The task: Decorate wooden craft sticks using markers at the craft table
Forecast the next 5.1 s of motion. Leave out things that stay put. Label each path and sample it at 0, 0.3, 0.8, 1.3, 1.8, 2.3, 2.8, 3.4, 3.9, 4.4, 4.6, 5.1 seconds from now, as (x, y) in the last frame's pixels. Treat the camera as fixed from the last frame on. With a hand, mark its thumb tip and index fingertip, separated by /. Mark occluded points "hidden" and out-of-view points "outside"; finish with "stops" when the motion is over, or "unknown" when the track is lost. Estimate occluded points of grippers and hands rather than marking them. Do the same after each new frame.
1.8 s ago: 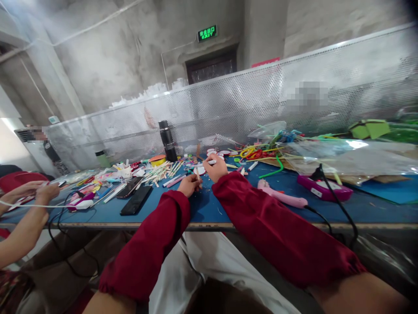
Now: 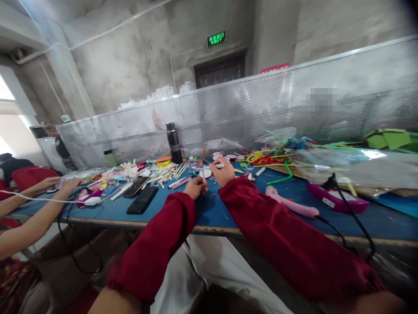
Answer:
wooden craft stick: (204, 177) (203, 177) (203, 177) (203, 177) (203, 177) (204, 177) (203, 177) (204, 177) (202, 178) (193, 185) (198, 188) (197, 192)
white marker: (219, 166) (218, 166) (218, 165) (218, 166) (218, 166) (218, 165) (217, 165) (219, 166) (222, 162) (219, 163) (215, 160) (203, 166)
left hand: (209, 184)/(206, 185) (210, 184)/(206, 185) (210, 184)/(207, 185) (210, 184)/(207, 185) (210, 184)/(206, 185) (210, 184)/(206, 185) (211, 184)/(206, 185) (210, 184)/(207, 185) (208, 181)/(204, 183) (200, 188)/(198, 191) (201, 195)/(201, 198) (201, 196)/(200, 200)
right hand: (212, 164)/(214, 168) (211, 165)/(213, 168) (212, 165)/(214, 168) (212, 165)/(214, 169) (212, 165)/(215, 168) (212, 165)/(215, 168) (212, 165)/(214, 168) (212, 165)/(215, 168) (215, 158)/(214, 160) (213, 160)/(213, 157) (209, 165)/(208, 157) (205, 174)/(201, 173)

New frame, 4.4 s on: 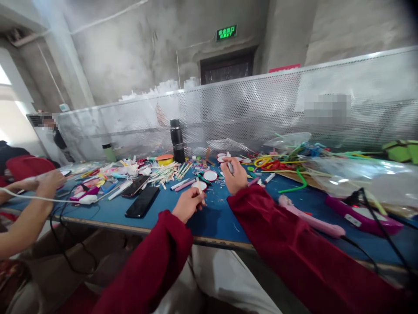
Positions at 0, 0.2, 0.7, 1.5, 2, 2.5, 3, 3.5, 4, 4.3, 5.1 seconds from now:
wooden craft stick: (200, 189) (206, 193) (205, 197) (206, 203) (201, 197) (197, 199) (198, 199) (199, 200) (200, 197) (199, 198) (209, 196)
white marker: (231, 167) (226, 163) (211, 169) (231, 148) (227, 162) (224, 172) (234, 192) (230, 197) (233, 200) stops
left hand: (208, 193)/(206, 196) (209, 201)/(208, 204) (209, 203)/(208, 207) (208, 206)/(208, 213) (205, 201)/(207, 208) (203, 201)/(203, 205) (204, 201)/(203, 206) (204, 201)/(203, 205) (205, 200)/(205, 206) (205, 201)/(205, 206) (215, 201)/(214, 197)
right hand: (224, 163)/(223, 160) (219, 168)/(218, 159) (213, 177)/(209, 176) (225, 159)/(229, 145) (215, 179)/(210, 175) (221, 179)/(228, 166) (237, 199)/(240, 203) (232, 202)/(235, 202) (241, 202)/(248, 209) (243, 207)/(249, 215) (267, 183)/(266, 184)

